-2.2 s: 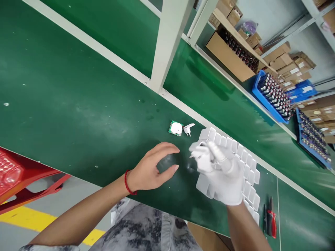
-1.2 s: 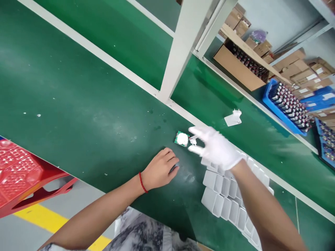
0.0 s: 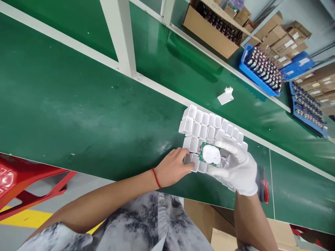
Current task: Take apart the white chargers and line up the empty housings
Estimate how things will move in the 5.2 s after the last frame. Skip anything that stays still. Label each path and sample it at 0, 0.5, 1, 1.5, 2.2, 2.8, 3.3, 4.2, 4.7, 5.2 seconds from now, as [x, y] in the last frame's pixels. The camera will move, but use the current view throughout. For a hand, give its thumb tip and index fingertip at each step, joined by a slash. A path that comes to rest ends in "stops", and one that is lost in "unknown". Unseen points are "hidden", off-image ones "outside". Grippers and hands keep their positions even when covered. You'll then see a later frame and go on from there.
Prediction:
green circuit board with white plug cap: [214, 155] [167, 154] [150, 143] [149, 142] [154, 142] [161, 139] [159, 138] [153, 133] [152, 135] [153, 136]
white charger housing: [193, 162] [154, 146] [147, 146] [147, 145] [146, 144] [148, 143] [151, 144] [143, 136] [149, 140] [149, 141]
left hand: [189, 169]/[191, 166] [154, 155]/[155, 135] [154, 155]/[150, 129] [154, 155]/[151, 129] [153, 154]/[150, 129] [153, 153]/[151, 128] [151, 156]/[153, 133] [130, 149]/[129, 129] [150, 149]/[150, 131] [151, 147]/[152, 135]
right hand: [207, 169]/[216, 145] [171, 160]/[166, 141] [155, 144]/[143, 131] [153, 142]/[144, 132] [156, 155]/[150, 130] [159, 157]/[149, 144] [154, 155]/[151, 142] [158, 149]/[148, 139] [150, 137]/[150, 132] [156, 135]/[154, 129]

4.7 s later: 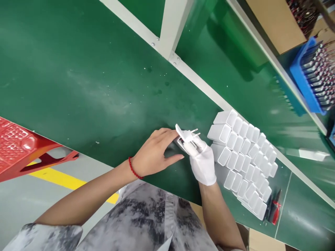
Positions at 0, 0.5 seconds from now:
right hand: [184, 141]/[183, 133] [190, 139]/[186, 130]

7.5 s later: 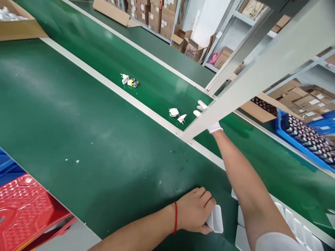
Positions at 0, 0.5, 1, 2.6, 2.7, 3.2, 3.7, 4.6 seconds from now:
white charger housing: [216, 219] [213, 214] [215, 213] [211, 214] [212, 209] [216, 219] [211, 208] [216, 210]
green circuit board with white plug cap: [176, 114] [192, 117] hidden [220, 213] [220, 210] [231, 214] [223, 222] [228, 215]
left hand: [214, 232]/[213, 203] [212, 229]/[212, 204] [211, 223]/[216, 206] [216, 221]/[216, 206] [215, 220]/[215, 205] [223, 239]/[223, 207] [221, 227]/[216, 209] [226, 222]/[219, 208]

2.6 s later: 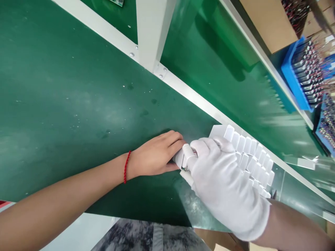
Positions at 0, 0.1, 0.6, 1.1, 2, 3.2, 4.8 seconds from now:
white charger housing: [180, 159] [181, 153] [184, 166] [179, 156] [188, 157] [186, 166] hidden
green circuit board with white plug cap: [188, 158] [191, 154] [203, 158] [191, 168] [200, 161] [201, 166] hidden
left hand: [184, 165]/[186, 150] [183, 163]/[185, 150] [187, 180]/[194, 151] [187, 172]/[185, 153] [193, 167]/[189, 152] [192, 162]/[192, 152] [158, 118]/[168, 117]
right hand: [188, 163]/[190, 155] [184, 180]/[181, 156] [187, 168]/[188, 145] [185, 169]/[183, 150] [190, 167]/[187, 146] [191, 162]/[183, 150] unknown

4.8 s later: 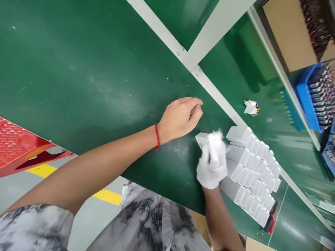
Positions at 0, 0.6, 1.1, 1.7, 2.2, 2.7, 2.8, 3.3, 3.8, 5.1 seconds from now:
white charger housing: hidden [222, 147] [213, 141] [275, 115] [288, 148] stops
green circuit board with white plug cap: hidden [238, 137] [227, 141] [300, 112] [305, 144] stops
green circuit board with white plug cap: [251, 108] [251, 108] [251, 108] [251, 108] [251, 108] outside outside [228, 181] [208, 171] hidden
white charger housing: [234, 171] [234, 171] [234, 171] [234, 171] [234, 171] [234, 171] [235, 172] [207, 172] [198, 167] [200, 167]
left hand: [195, 108]/[200, 110] [197, 112]/[193, 124] [217, 124]/[217, 130] [215, 134]/[212, 134] [213, 153]/[215, 143] [224, 177]/[230, 169] [226, 178]/[232, 171] [201, 177]/[212, 157] [198, 175]/[207, 159] [200, 173]/[209, 158]

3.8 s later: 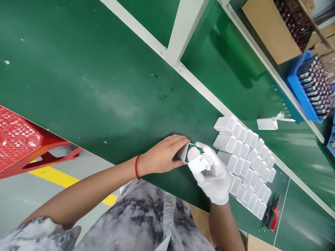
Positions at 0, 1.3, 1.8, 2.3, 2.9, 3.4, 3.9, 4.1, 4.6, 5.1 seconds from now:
green circuit board with white plug cap: [197, 159] hidden [198, 162] [194, 158] [193, 157] [194, 157] [194, 157] [194, 157] [194, 159] [187, 156]
white charger housing: [184, 153] [185, 152] [185, 151] [185, 150] [185, 150] [185, 150] [185, 150] [185, 150] [184, 151] [190, 149]

